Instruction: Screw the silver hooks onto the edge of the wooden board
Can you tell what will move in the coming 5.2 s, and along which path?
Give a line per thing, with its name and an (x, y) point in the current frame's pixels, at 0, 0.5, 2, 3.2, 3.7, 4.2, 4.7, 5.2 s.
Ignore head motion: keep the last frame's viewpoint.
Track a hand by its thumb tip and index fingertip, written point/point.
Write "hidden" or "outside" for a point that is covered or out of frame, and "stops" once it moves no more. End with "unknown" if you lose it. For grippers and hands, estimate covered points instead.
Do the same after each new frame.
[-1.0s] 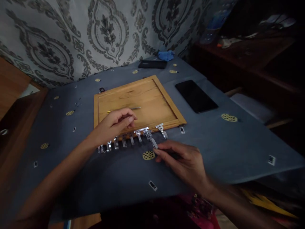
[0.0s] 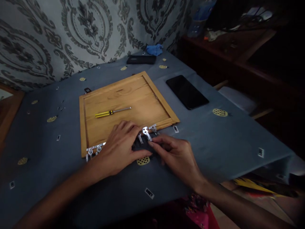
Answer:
silver metal hook: (154, 130) (154, 130) (154, 130) (156, 130) (155, 129) (161, 128) stops
left hand: (150, 152)/(145, 133) (151, 150)/(144, 133) (150, 142)/(145, 134) stops
right hand: (150, 142)/(148, 145) (150, 142)/(149, 146) (158, 138)/(160, 136) (153, 135)/(162, 141) (152, 135)/(163, 140) (159, 134)/(158, 132) (148, 139)/(151, 148) (148, 139)/(151, 146)

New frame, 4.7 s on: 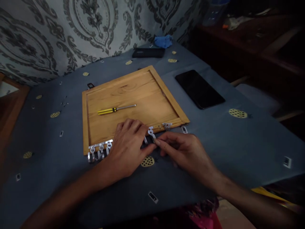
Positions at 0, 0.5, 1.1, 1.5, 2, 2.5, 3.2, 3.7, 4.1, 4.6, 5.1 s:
right hand: (154, 140)/(157, 150) (154, 140)/(156, 148) (154, 139)/(157, 146) (154, 139)/(158, 150) (154, 138)/(160, 152) (158, 139)/(157, 147) (163, 140)/(156, 139) (163, 140)/(155, 139) (163, 141)/(155, 139) (163, 141)/(155, 139) (163, 144)/(154, 142)

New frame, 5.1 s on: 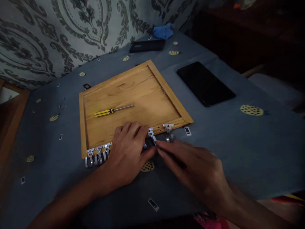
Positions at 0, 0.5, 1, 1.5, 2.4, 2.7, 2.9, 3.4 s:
right hand: (162, 150)/(152, 147) (160, 155)/(152, 150) (173, 136)/(156, 121) (170, 137)/(150, 127) (170, 137)/(153, 135) stops

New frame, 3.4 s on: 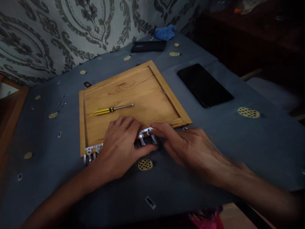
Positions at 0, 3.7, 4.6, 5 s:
small screw: hidden hidden (151, 111) (152, 119)
left hand: (154, 143)/(143, 133) (156, 142)/(151, 126) (156, 145)/(146, 134) (155, 145)/(147, 134)

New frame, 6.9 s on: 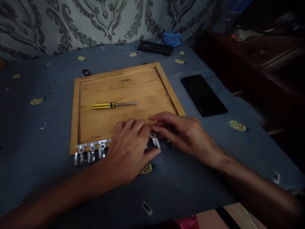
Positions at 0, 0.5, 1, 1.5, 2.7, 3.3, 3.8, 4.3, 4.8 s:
yellow and black screwdriver: (113, 105) (113, 105) (113, 105) (110, 103) (184, 105) (180, 110) (181, 110) (197, 107) (184, 108)
right hand: (154, 127)/(148, 120) (158, 127)/(150, 119) (137, 107)/(132, 103) (110, 103)/(111, 104) (169, 116)/(194, 104) (161, 125)/(174, 99) (169, 121)/(170, 105) (177, 115)/(182, 111) (167, 120)/(173, 112)

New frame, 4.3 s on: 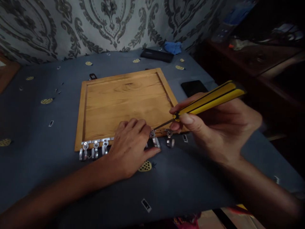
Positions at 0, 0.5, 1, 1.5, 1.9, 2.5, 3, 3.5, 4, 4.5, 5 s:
yellow and black screwdriver: (193, 108) (182, 109) (181, 114) (193, 109) (176, 113) stops
left hand: (157, 148)/(149, 135) (156, 147)/(149, 135) (156, 146)/(150, 135) (156, 147)/(150, 135) (156, 146)/(150, 134) (155, 147)/(146, 131) (155, 153)/(148, 134) (159, 151)/(148, 131) (148, 150)/(145, 134) (150, 151)/(146, 133) (159, 148)/(151, 131)
right hand: (173, 113)/(178, 110) (165, 118)/(170, 111) (160, 124)/(170, 113) (167, 118)/(177, 120) (159, 126)/(170, 123) (158, 123)/(170, 125) (158, 121)/(173, 124) (161, 120)/(176, 126) (159, 122)/(173, 125) (161, 121)/(176, 126) (161, 122)/(173, 125)

